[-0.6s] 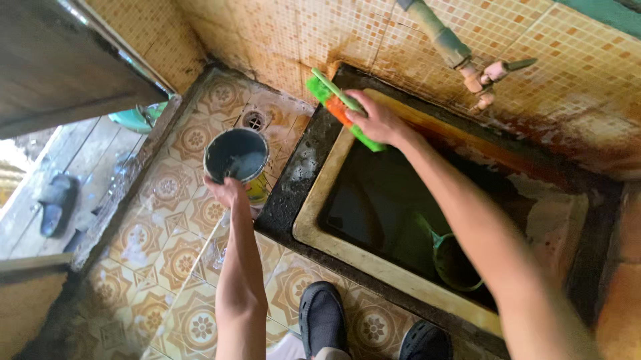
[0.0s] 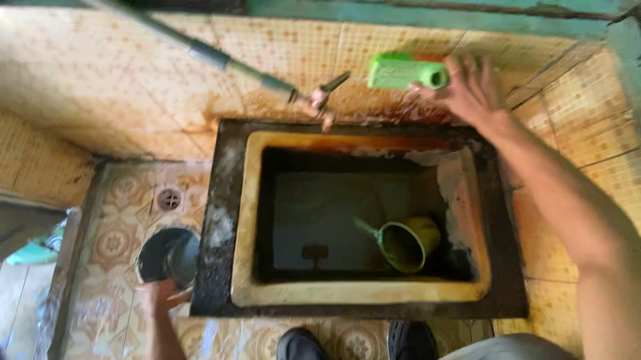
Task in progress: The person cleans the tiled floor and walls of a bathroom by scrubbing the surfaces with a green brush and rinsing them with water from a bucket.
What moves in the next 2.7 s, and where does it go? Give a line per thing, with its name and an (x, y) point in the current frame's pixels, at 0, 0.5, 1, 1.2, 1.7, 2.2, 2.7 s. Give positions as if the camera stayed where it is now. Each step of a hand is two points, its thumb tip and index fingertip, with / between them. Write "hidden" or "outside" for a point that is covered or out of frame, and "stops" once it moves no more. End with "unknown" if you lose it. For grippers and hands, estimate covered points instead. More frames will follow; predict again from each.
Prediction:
green and orange scrub brush: (406, 73) (489, 54) (543, 63) (462, 80) (571, 68) (552, 91) (553, 101)
small dark bucket: (170, 260) (239, 271) (239, 271) hidden hidden hidden hidden
left hand: (175, 277)/(154, 274) (291, 105)/(290, 79) (455, 44)/outside (459, 43)/outside (460, 40)/outside (469, 41)/(476, 6) (468, 39)/(472, 6)
right hand: (434, 90)/(422, 75) (479, 74)/(493, 63) (473, 85)/(506, 74) (438, 93)/(459, 79) (520, 92)/(558, 80) (512, 110)/(535, 98) (527, 107)/(567, 88)

